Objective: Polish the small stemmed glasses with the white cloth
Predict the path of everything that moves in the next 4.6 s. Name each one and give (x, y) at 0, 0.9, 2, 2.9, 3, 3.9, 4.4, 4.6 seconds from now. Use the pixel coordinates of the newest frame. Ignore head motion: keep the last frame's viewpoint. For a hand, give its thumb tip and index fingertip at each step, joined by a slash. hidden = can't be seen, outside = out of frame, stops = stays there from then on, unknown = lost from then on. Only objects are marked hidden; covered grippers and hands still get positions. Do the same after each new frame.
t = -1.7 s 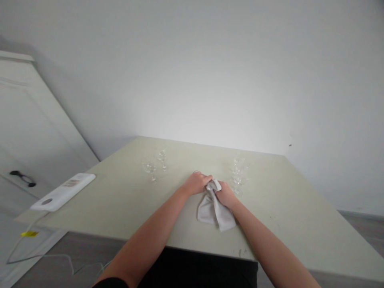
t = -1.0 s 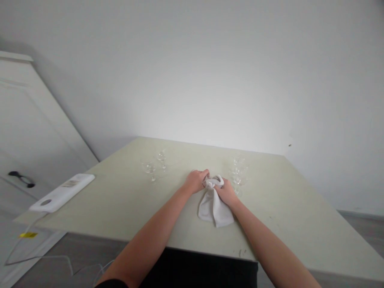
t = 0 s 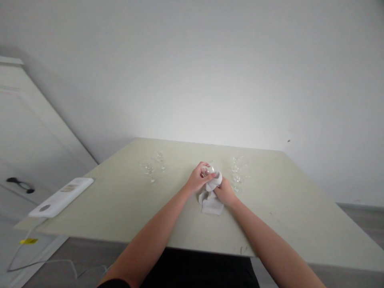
white cloth: (211, 194) (212, 199) (214, 197) (206, 191) (208, 191) (207, 191) (208, 189) (206, 188)
small clear stemmed glass: (208, 171) (206, 170) (206, 168) (203, 164) (204, 165) (204, 165) (198, 162) (195, 160)
left hand: (215, 176)/(210, 168) (212, 176)/(208, 172) (210, 168)/(208, 169) (206, 166)/(205, 163) (203, 165)/(205, 165) (204, 165)/(205, 163) (197, 161)/(197, 160) (197, 160)/(193, 156)
right hand: (211, 185)/(208, 179) (208, 187)/(207, 189) (212, 185)/(210, 186) (206, 178)/(204, 176) (207, 176)/(205, 176) (206, 176)/(204, 177) (212, 173)/(211, 173) (209, 174)/(208, 174)

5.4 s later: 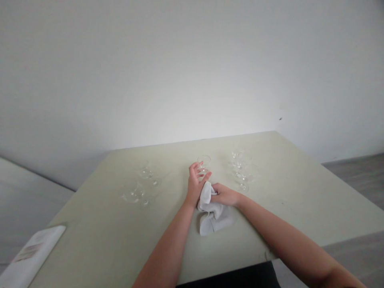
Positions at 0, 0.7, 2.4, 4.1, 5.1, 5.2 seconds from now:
white cloth: (212, 211) (225, 228) (210, 192) (213, 189) (212, 214) (212, 213)
small clear stemmed glass: (203, 168) (221, 162) (225, 160) stops
small clear stemmed glass: (135, 196) (135, 196) (137, 192) (187, 189) (193, 191) (193, 191)
left hand: (210, 174)/(200, 164) (222, 172)/(222, 171) (158, 183)/(131, 185) (197, 190)/(187, 180) (192, 193)/(197, 186) (193, 193)/(198, 184)
right hand: (205, 204)/(203, 202) (213, 220)/(208, 220) (214, 183)/(210, 178) (221, 171)/(201, 186) (199, 207)/(198, 183) (200, 201)/(199, 184)

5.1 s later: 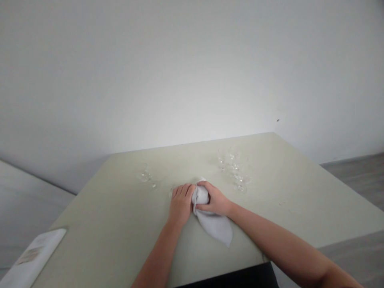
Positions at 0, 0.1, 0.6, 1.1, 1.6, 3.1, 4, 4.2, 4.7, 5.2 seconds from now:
white cloth: (210, 216) (210, 215) (208, 218) (204, 216) (203, 219) (202, 214) (212, 221) (214, 218) (218, 217) (220, 217)
small clear stemmed glass: (191, 194) (191, 194) (191, 195) (190, 195) (191, 194) (189, 194) (197, 201) (197, 201) (200, 201) (201, 202)
left hand: (190, 196)/(195, 188) (191, 196)/(196, 186) (190, 196)/(194, 190) (190, 195)/(193, 188) (191, 194)/(194, 189) (189, 193)/(191, 193) (193, 196)/(196, 197) stops
right hand: (197, 209)/(196, 185) (198, 203)/(197, 187) (198, 203)/(197, 190) (196, 199)/(198, 191) (196, 198)/(196, 191) (204, 199)/(194, 187) (207, 200)/(204, 195) stops

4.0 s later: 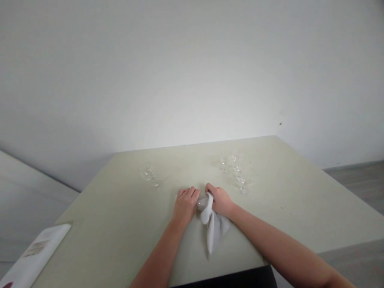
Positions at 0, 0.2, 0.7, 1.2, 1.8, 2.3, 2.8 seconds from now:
white cloth: (214, 222) (215, 219) (219, 218) (221, 218) (220, 218) (217, 216) hidden
small clear stemmed glass: (199, 202) (199, 202) (202, 202) (202, 203) (200, 204) (197, 198) (189, 189)
left hand: (195, 197)/(198, 197) (196, 197)/(198, 197) (196, 198)/(199, 198) (196, 199)/(199, 198) (195, 196)/(198, 198) (193, 193)/(193, 192) (199, 194)/(191, 185)

